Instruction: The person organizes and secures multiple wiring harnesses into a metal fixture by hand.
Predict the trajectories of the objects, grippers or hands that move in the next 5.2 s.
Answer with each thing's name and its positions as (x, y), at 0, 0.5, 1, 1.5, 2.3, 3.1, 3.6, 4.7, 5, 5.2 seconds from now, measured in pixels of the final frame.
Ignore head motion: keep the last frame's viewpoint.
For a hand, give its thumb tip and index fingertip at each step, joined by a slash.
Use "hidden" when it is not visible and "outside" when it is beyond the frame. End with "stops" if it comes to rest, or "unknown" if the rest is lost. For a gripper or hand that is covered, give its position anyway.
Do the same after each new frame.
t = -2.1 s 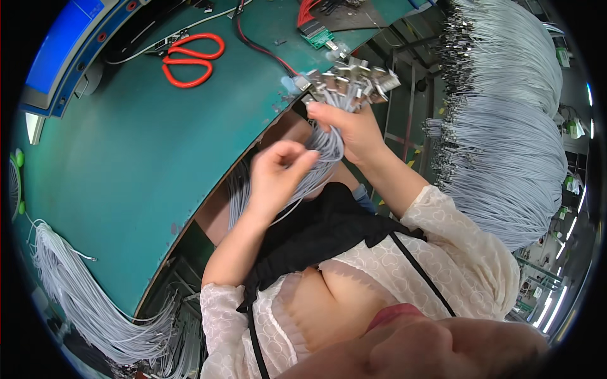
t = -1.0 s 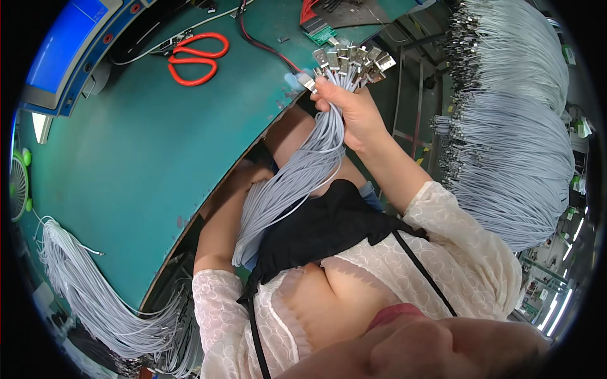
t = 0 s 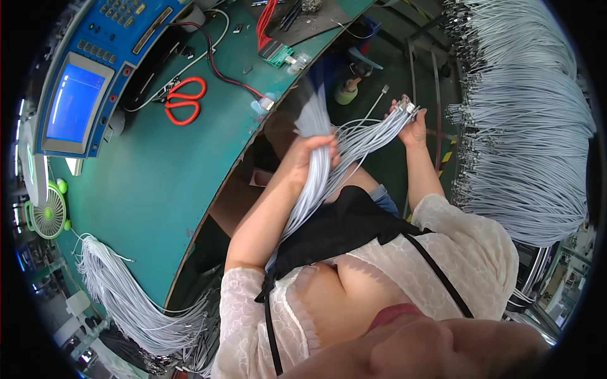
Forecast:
bundle of grey USB cables: (313, 188) (332, 184) (309, 195) (313, 186) (316, 179) (320, 173) (311, 175) (308, 175) (314, 179) (314, 179)
left hand: (330, 138)/(335, 137) (416, 126)/(415, 100) (300, 150)/(286, 140) (302, 153)/(281, 144) (311, 144)/(299, 136) (305, 136)/(294, 126) (298, 147)/(293, 140) (296, 150)/(284, 144) (309, 162)/(299, 154) (310, 158)/(298, 149)
right hand: (426, 110)/(406, 94) (397, 87)/(394, 86) (303, 101)/(298, 114) (294, 105)/(302, 118) (286, 114)/(288, 126) (289, 111)/(295, 125) (294, 106)/(302, 119) (293, 111)/(299, 121) (279, 113)/(286, 123) (283, 118)/(288, 130)

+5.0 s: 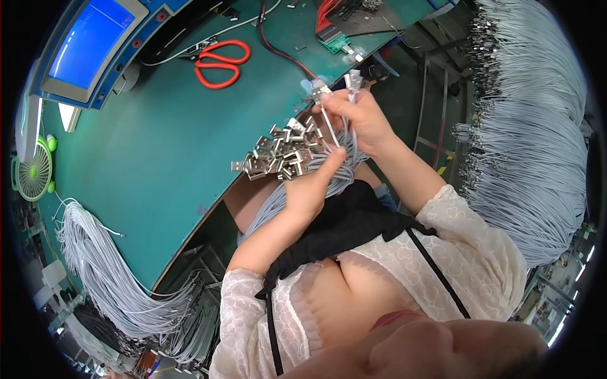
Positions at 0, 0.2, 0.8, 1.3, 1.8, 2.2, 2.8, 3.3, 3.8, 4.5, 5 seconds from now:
left hand: (340, 153)/(330, 143) (343, 149)/(331, 137) (331, 134)/(321, 125) (332, 131)/(322, 122) (334, 138)/(325, 130) (330, 138)/(321, 131) (333, 134)/(322, 127) (333, 139)/(320, 135) (342, 134)/(332, 128) (334, 123)/(323, 115) (344, 137)/(333, 130)
right hand: (321, 98)/(324, 109) (324, 104)/(326, 116) (321, 100)/(325, 112) (334, 94)/(335, 107) (335, 102)/(337, 112) (325, 93)/(325, 99) (340, 94)/(345, 97) (338, 93)/(343, 97) (322, 106)/(325, 111) (321, 103)/(323, 104) (329, 102)/(336, 110)

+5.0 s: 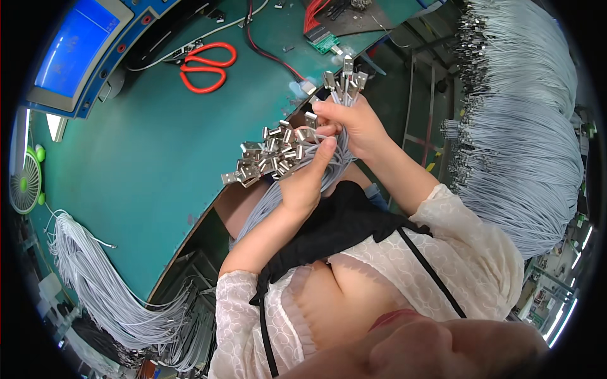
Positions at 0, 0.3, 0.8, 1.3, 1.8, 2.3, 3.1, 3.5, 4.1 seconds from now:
left hand: (336, 140)/(324, 133) (321, 138)/(304, 133) (324, 139)/(311, 135) (324, 139)/(317, 135) (322, 136)/(314, 132) (333, 146)/(324, 139) (332, 147)/(321, 139) (321, 136)/(314, 132) (324, 130)/(315, 125)
right hand: (320, 105)/(327, 113) (318, 94)/(318, 101) (322, 95)/(322, 98) (320, 103)/(321, 107) (325, 97)/(323, 99) (324, 96)/(322, 100) (315, 103)/(312, 114) (323, 103)/(324, 107) (318, 90)/(318, 94)

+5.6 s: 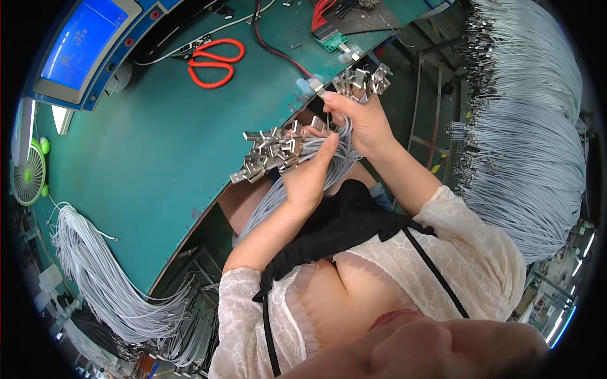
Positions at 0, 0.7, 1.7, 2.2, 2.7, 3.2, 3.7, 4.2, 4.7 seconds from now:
right hand: (329, 100)/(331, 95) (327, 94)/(327, 91) (319, 98)/(318, 94) (326, 95)/(328, 95) (333, 115)/(337, 115) (319, 95)/(322, 98) (331, 95)/(333, 95) (332, 109)/(337, 105) (319, 104)/(321, 99)

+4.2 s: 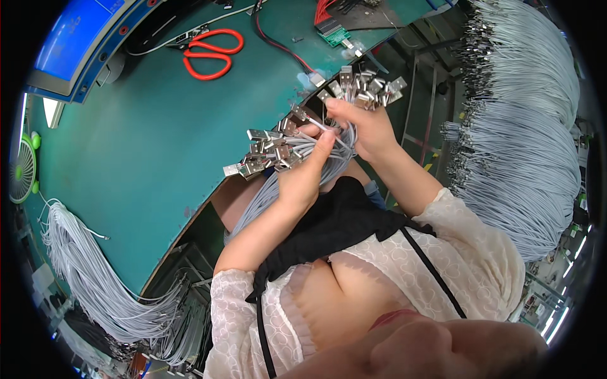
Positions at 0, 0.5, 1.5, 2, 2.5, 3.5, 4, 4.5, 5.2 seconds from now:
bundle of grey USB cables: (335, 161) (333, 161) (340, 160) (329, 173) (331, 166) (325, 164) (334, 171) (335, 161) (338, 163)
left hand: (328, 133)/(318, 133) (333, 129)/(325, 124) (338, 133)/(324, 131) (338, 139)/(320, 137) (334, 135)/(322, 126) (331, 129)/(318, 131) (341, 147)/(326, 146) (328, 136)/(317, 133) (337, 136)/(329, 130)
right hand: (332, 105)/(336, 101) (318, 100)/(321, 95) (343, 93)/(343, 83) (386, 89)/(380, 80) (332, 90)/(336, 111) (332, 76)/(330, 90) (328, 101)/(321, 116) (328, 86)/(333, 98) (328, 96)/(328, 107)

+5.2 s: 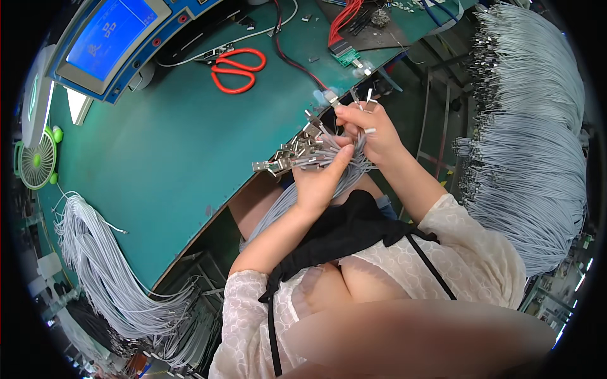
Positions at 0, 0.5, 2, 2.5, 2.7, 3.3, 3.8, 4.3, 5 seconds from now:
left hand: (350, 148)/(343, 142) (345, 152)/(334, 147) (346, 143)/(333, 138) (344, 144)/(329, 138) (345, 134)/(329, 125) (344, 139)/(332, 132) (349, 146)/(336, 140) (342, 144)/(329, 140) (347, 148)/(336, 151)
right hand: (342, 111)/(342, 122) (335, 105)/(334, 116) (336, 106)/(336, 117) (340, 109)/(343, 112) (333, 112)/(334, 111) (339, 104)/(338, 108) (343, 107)/(345, 115) (337, 112)/(336, 118) (342, 107)/(341, 108)

